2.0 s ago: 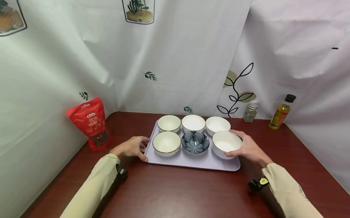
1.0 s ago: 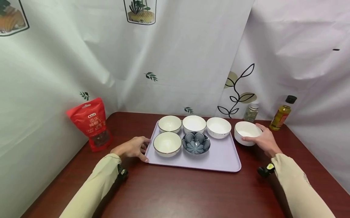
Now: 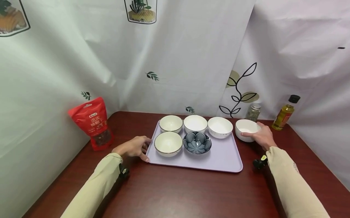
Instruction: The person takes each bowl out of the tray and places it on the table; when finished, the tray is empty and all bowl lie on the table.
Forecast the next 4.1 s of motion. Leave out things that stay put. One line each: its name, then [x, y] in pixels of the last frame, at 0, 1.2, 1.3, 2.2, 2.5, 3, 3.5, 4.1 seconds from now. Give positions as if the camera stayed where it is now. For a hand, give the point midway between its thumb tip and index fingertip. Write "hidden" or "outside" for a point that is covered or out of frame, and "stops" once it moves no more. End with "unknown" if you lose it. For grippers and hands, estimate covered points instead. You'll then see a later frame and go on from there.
white bowl with small pattern: [220, 128] [220, 128] [220, 128] [219, 127] [219, 127] [220, 125] [237, 129] [274, 134]
right hand: [247, 130] [248, 124] [244, 124] [222, 126] [219, 127] [220, 126] [238, 129] [278, 133]

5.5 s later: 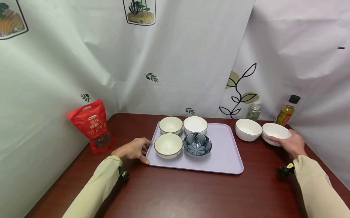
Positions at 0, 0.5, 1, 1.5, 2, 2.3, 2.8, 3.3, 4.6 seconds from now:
blue flower-pattern bowl: [197, 146] [197, 146] [197, 146] [197, 146] [197, 146] [197, 146] [197, 145] [198, 145] [253, 150]
right hand: [280, 134] [280, 133] [280, 120] [244, 125] [212, 143] [202, 146] [194, 145] [197, 146] [253, 151]

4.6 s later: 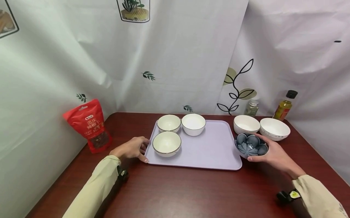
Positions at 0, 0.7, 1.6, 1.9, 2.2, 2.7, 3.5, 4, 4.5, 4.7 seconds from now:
white ribbed dark-rimmed bowl: [194, 124] [194, 124] [194, 124] [194, 124] [194, 124] [193, 124] [193, 125] [198, 124] [210, 125] [218, 126]
right hand: [251, 147] [254, 146] [253, 130] [228, 128] [208, 127] [196, 123] [192, 125] [197, 124] [211, 124] [218, 124]

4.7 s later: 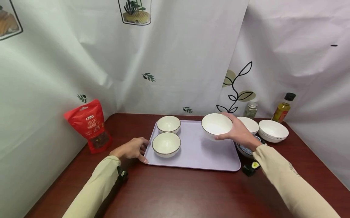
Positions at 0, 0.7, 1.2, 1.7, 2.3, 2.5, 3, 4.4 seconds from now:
white ribbed dark-rimmed bowl: [217, 127] [252, 129] [281, 138] [290, 146] [286, 150] stops
right hand: [218, 125] [254, 128] [285, 136] [295, 144] [292, 148] [291, 148] [290, 149] [245, 138]

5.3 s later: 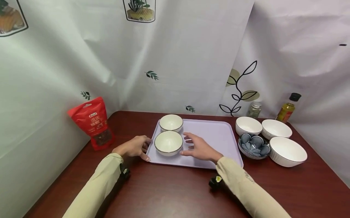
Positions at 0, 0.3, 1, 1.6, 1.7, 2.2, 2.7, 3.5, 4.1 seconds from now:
cream dark-rimmed bowl: [168, 144] [168, 143] [168, 144] [187, 149] [192, 150] [219, 156] [249, 166] [269, 175] [268, 173]
right hand: [179, 144] [169, 143] [165, 145] [186, 149] [192, 149] [220, 156] [250, 165] [272, 175] [271, 173]

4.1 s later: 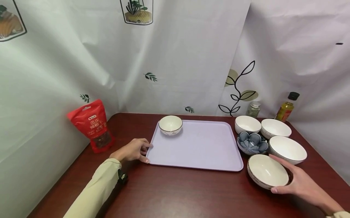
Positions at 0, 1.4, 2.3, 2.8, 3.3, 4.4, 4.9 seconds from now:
cream floral dark-rimmed bowl: [171, 125] [171, 125] [171, 125] [170, 125] [174, 126] [209, 114] [234, 124]
right hand: [271, 172] [258, 156] [176, 128] [170, 124] [174, 125] [210, 113] [236, 121]

